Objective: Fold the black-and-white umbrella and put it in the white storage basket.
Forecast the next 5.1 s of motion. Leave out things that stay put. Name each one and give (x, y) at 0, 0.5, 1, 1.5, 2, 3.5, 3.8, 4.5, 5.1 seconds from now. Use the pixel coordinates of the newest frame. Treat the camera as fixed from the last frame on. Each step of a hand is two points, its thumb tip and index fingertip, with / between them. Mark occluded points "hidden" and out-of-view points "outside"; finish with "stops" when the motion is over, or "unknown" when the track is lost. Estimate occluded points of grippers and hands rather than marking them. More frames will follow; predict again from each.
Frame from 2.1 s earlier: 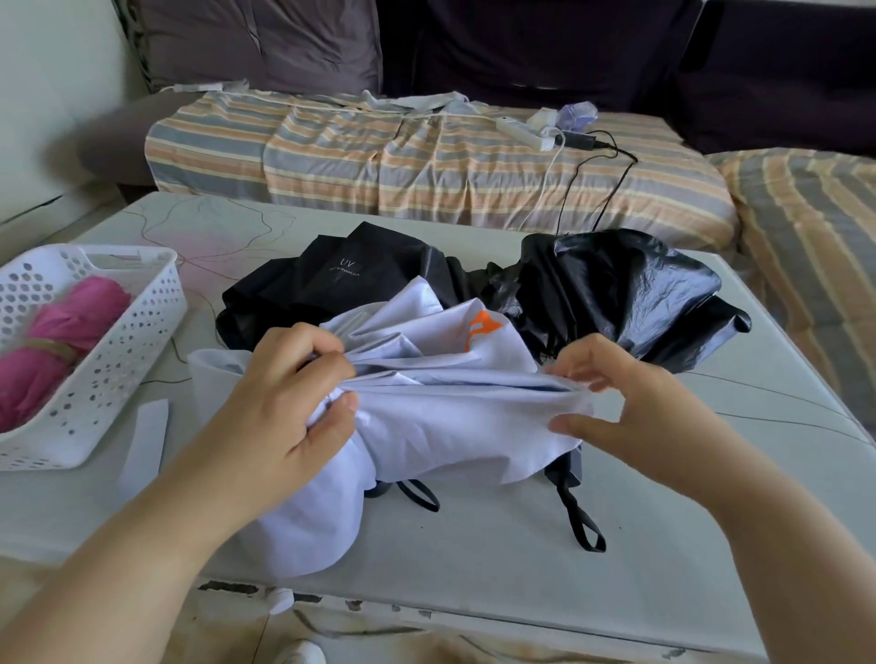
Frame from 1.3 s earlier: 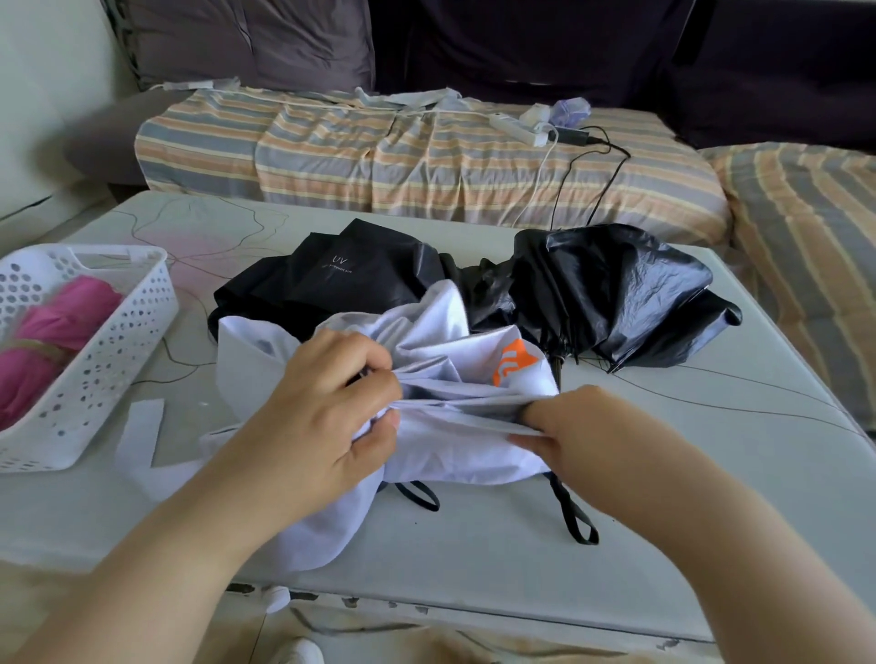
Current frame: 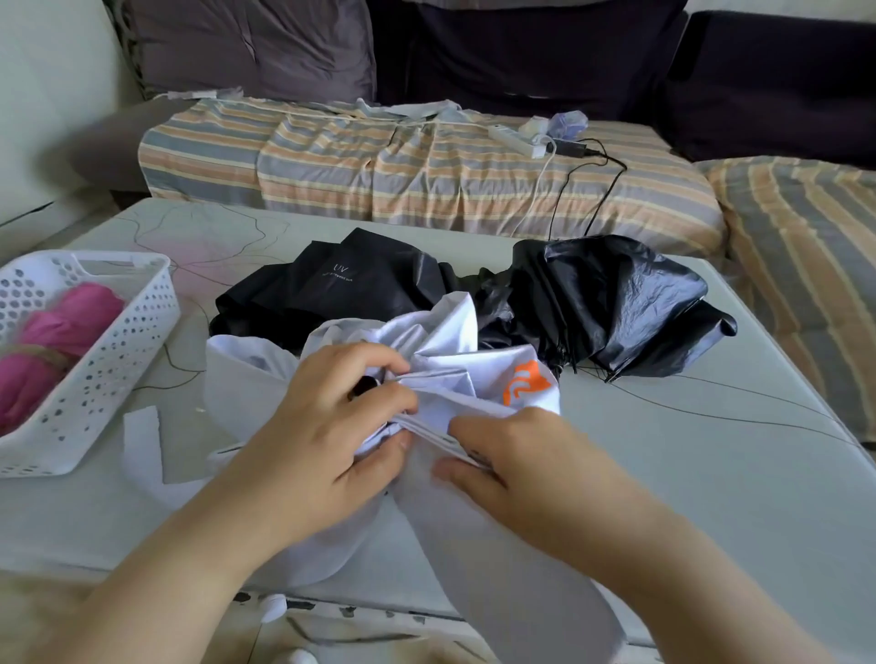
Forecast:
white folding umbrella with black lining and orange logo: (397, 422) (382, 422) (398, 432) (397, 435) (397, 436) (408, 429) (403, 424) (375, 413) (371, 407)
left hand: (401, 425)/(412, 409) (393, 417)/(404, 427) (400, 436)/(426, 411) (404, 446)/(424, 401) (408, 450)/(422, 413) (415, 432)/(436, 426) (407, 429)/(424, 432) (355, 388)/(376, 401) (351, 384)/(373, 390)
right hand: (420, 447)/(466, 461) (450, 432)/(464, 418) (426, 445)/(454, 447) (426, 435)/(422, 425) (444, 430)/(430, 409) (460, 429)/(450, 421) (437, 435)/(443, 438) (504, 420)/(554, 437) (514, 425)/(524, 440)

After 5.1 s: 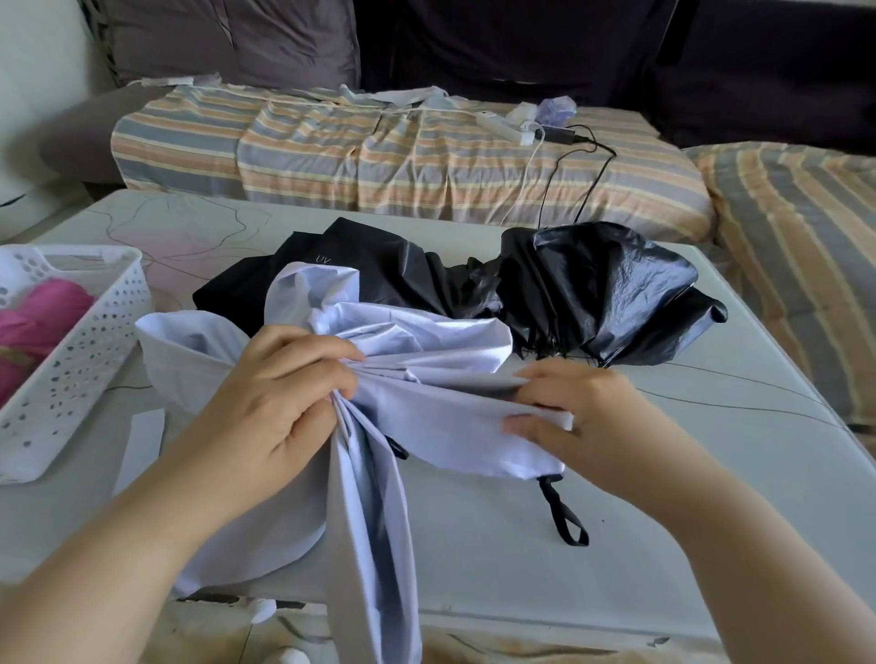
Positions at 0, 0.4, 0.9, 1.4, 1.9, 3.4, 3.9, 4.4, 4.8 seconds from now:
white folding umbrella with black lining and orange logo: (353, 404) (352, 403) (378, 418) (354, 413) (346, 404) (346, 404) (362, 409) (354, 413) (339, 409)
left hand: (330, 380)/(354, 387) (331, 377)/(356, 385) (392, 407)/(399, 410) (365, 400)/(361, 363) (351, 386)/(274, 376) unknown
right hand: (503, 419)/(513, 435) (539, 391)/(550, 374) (405, 417)/(430, 417) (361, 453)/(403, 469) (353, 442)/(402, 465) (404, 382)/(407, 385) (413, 409)/(416, 413) (394, 411)/(400, 395) (452, 447)/(421, 415)

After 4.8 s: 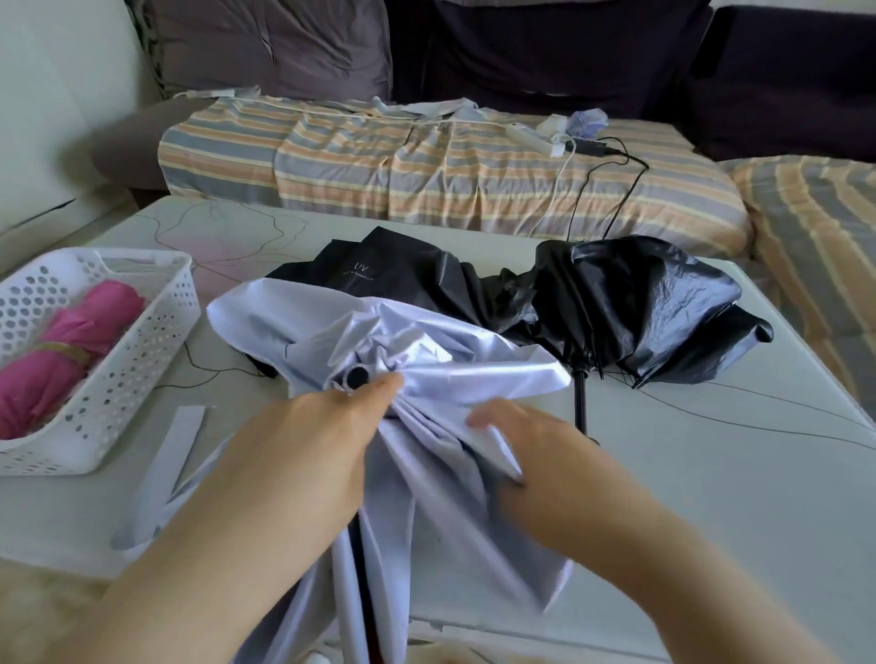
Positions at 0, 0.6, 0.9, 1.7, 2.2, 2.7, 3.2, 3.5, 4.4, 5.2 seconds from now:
white folding umbrella with black lining and orange logo: (386, 418) (392, 417) (390, 414) (394, 408) (382, 406) (392, 407) (387, 413) (400, 421) (406, 403) (452, 404)
left hand: (357, 433)/(418, 352) (341, 435)/(385, 385) (354, 411)/(382, 385) (370, 381)/(402, 348) (339, 376)/(370, 345) (365, 393)/(389, 364) (371, 400)/(393, 366) (383, 439)/(417, 405) (374, 414)/(413, 401) (423, 418)/(433, 392)
right hand: (496, 460)/(464, 427) (523, 443)/(546, 420) (485, 437)/(513, 446) (535, 462)/(529, 459) (595, 414)/(577, 368) (551, 430)/(563, 427) (495, 422)/(492, 378) (419, 478)/(424, 403) (467, 408)/(482, 369) (473, 402)/(517, 434)

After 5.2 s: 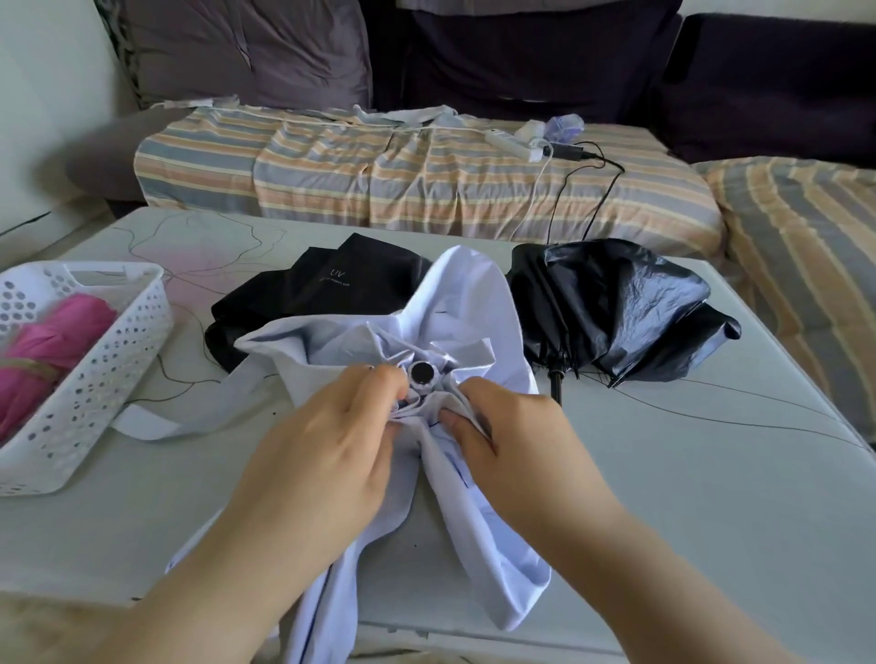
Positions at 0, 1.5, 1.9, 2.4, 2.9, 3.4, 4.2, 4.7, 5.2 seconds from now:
white folding umbrella with black lining and orange logo: (418, 408) (423, 413) (416, 416) (397, 416) (376, 418) (387, 428) (383, 431) (375, 428) (367, 422)
left hand: (388, 424)/(398, 397) (400, 451)/(423, 397) (421, 438)/(451, 365) (402, 419)/(422, 391) (360, 412)/(368, 383) (386, 449)/(408, 401) (394, 452)/(403, 383) (383, 433)/(396, 397) (365, 415)/(364, 402)
right hand: (440, 406)/(482, 436) (435, 432)/(455, 436) (436, 421)/(467, 437) (470, 443)/(475, 395) (423, 460)/(445, 474) (440, 387)/(457, 398) (451, 397)/(425, 393) (457, 465)/(442, 437) (538, 386)/(531, 384)

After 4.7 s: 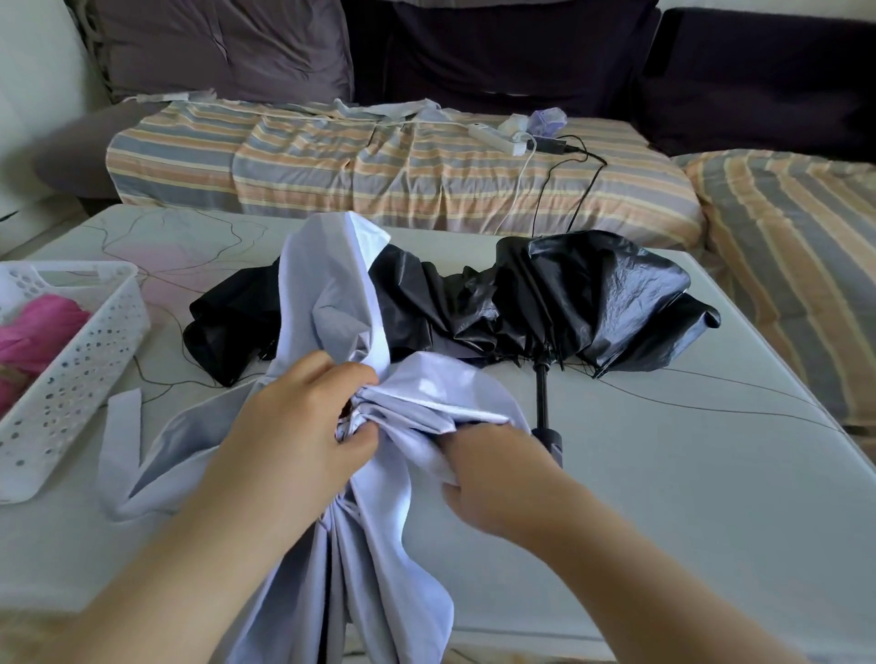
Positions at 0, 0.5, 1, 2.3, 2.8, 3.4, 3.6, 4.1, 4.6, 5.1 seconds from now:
white folding umbrella with black lining and orange logo: (359, 424) (349, 418) (345, 416) (356, 417) (386, 424) (379, 426) (386, 427) (378, 431) (339, 429) (332, 429)
left hand: (366, 430)/(379, 392) (348, 411)/(347, 399) (342, 407)/(342, 394) (357, 412)/(355, 388) (377, 438)/(395, 406) (384, 429)/(374, 417) (388, 439)/(386, 429) (379, 434)/(387, 424) (333, 419)/(344, 411) (331, 439)/(339, 411)
right hand: (444, 460)/(428, 432) (521, 378)/(514, 376) (520, 374)/(520, 397) (439, 433)/(430, 395) (535, 421)/(512, 421) (480, 403)/(490, 431) (464, 426)/(444, 425) (523, 484)/(501, 481) (499, 444)/(473, 437) (500, 434)/(521, 451)

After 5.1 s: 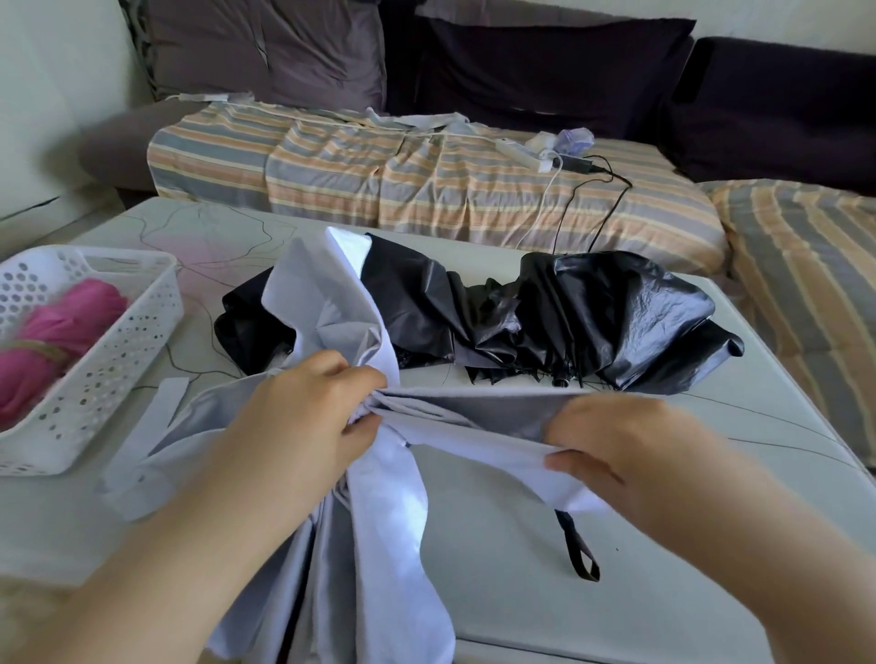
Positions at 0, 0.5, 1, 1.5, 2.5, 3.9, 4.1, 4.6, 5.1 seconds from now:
white folding umbrella with black lining and orange logo: (363, 427) (350, 432) (327, 428) (345, 435) (368, 433) (425, 462) (435, 455) (442, 452) (402, 433)
left hand: (359, 437)/(367, 411) (344, 438)/(361, 413) (328, 395)/(326, 391) (340, 408)/(351, 400) (425, 458)/(424, 414) (380, 493)/(451, 456) (386, 483)/(442, 443) (421, 461)/(456, 440) (349, 477)/(398, 434)
right hand: (527, 445)/(546, 463) (505, 516)/(508, 474) (548, 450)/(581, 455) (568, 481)/(529, 353) outside/(358, 602) (494, 416)/(486, 389) (530, 411)/(547, 425) (449, 475)/(449, 451) (435, 443)/(434, 397)

